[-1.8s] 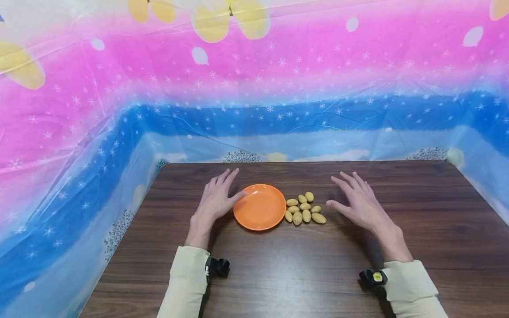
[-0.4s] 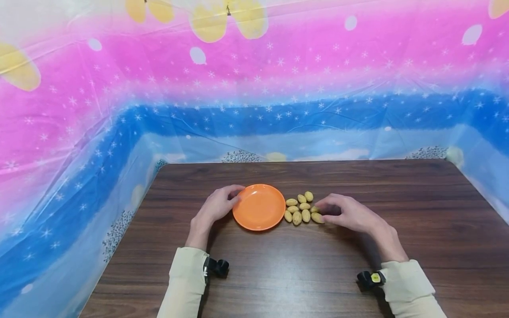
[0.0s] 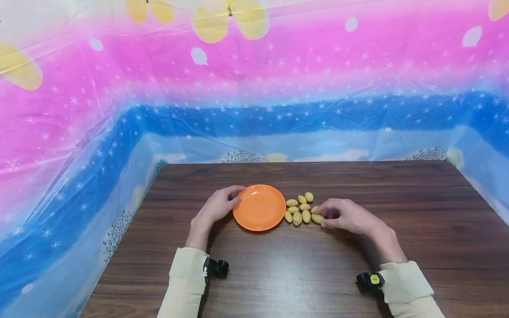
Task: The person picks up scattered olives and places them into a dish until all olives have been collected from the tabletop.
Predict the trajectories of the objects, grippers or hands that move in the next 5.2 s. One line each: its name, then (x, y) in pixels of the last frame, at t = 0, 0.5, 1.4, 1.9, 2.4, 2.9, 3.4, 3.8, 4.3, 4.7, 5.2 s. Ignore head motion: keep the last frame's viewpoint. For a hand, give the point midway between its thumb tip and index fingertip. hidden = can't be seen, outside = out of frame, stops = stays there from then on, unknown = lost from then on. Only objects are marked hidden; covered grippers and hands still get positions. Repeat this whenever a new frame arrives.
yellow-green olive: (317, 218) (317, 218) (309, 211) (299, 206) (287, 202) (275, 199) (266, 198) stops
right hand: (311, 215) (311, 214) (303, 207) (292, 203) (280, 200) (268, 197) (260, 196) (260, 193) (261, 193) (269, 192) (278, 194)

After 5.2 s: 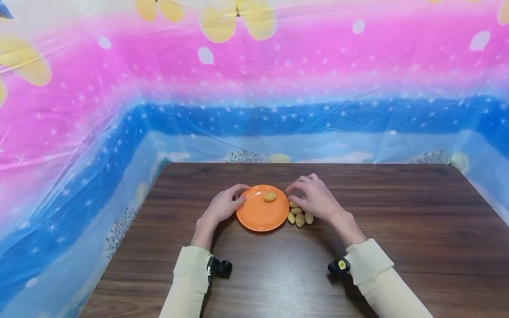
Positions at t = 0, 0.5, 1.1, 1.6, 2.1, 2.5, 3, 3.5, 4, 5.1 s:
yellow-green olive: hidden hidden hidden hidden (317, 212) (318, 212) (319, 213) (317, 212) (313, 208) (291, 201)
right hand: (282, 194) (289, 200) (296, 202) (303, 204) (306, 207) (309, 208) (311, 208) (309, 208) (305, 204) (284, 199)

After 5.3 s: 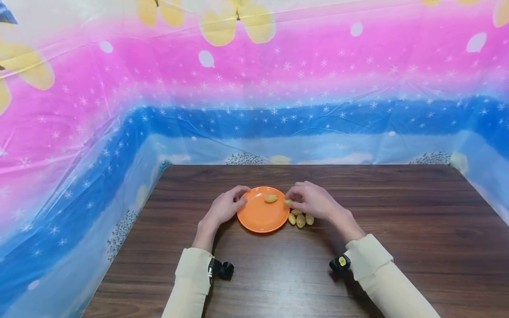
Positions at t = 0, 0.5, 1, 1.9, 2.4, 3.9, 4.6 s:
yellow-green olive: (288, 202) (280, 203) stops
right hand: (280, 200) (272, 200) (269, 201) (282, 199) (289, 202) (303, 196) (305, 194)

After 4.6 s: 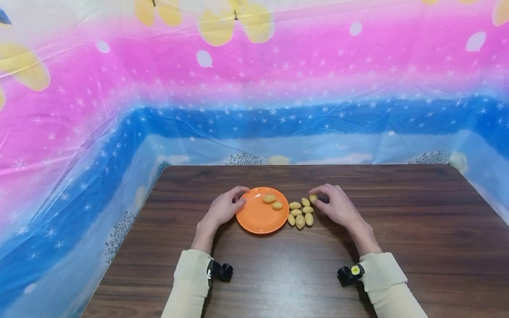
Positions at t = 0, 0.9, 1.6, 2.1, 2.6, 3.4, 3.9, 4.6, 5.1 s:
yellow-green olive: (313, 199) (300, 199) (286, 206) (282, 212) (275, 212) stops
right hand: (304, 195) (291, 197) (278, 204) (273, 209) (273, 211) (282, 203) (286, 201) (291, 201) (296, 199)

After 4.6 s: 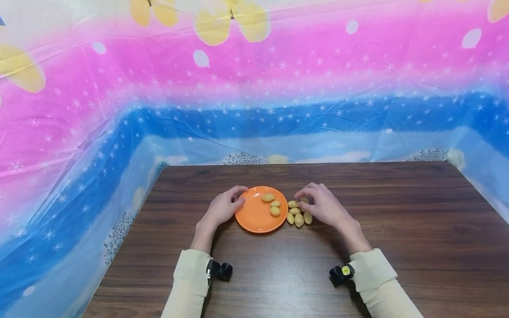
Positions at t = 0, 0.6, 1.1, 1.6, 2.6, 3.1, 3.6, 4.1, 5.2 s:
yellow-green olive: (304, 201) (304, 201) (305, 200) (307, 200) (306, 198) (301, 191) (284, 191) (262, 192) (254, 201)
right hand: (290, 199) (295, 198) (297, 197) (299, 197) (298, 194) (293, 189) (276, 190) (257, 191) (248, 197)

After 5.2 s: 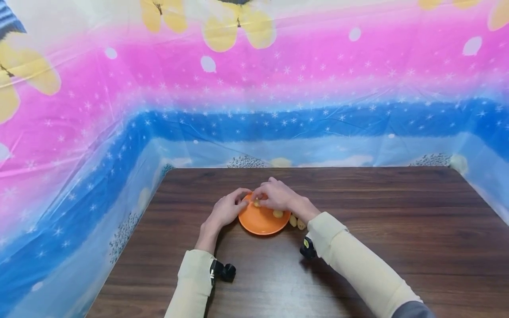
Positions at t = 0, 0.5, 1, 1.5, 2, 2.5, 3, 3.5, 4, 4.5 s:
yellow-green olive: (309, 211) (309, 211) (309, 211) (309, 211) (310, 210) (310, 210) (309, 208) (303, 206) (292, 204) (281, 202)
right hand: (251, 199) (264, 193) (284, 197) (295, 203) (300, 205) (301, 206) (301, 204) (295, 202) (284, 200) (273, 198)

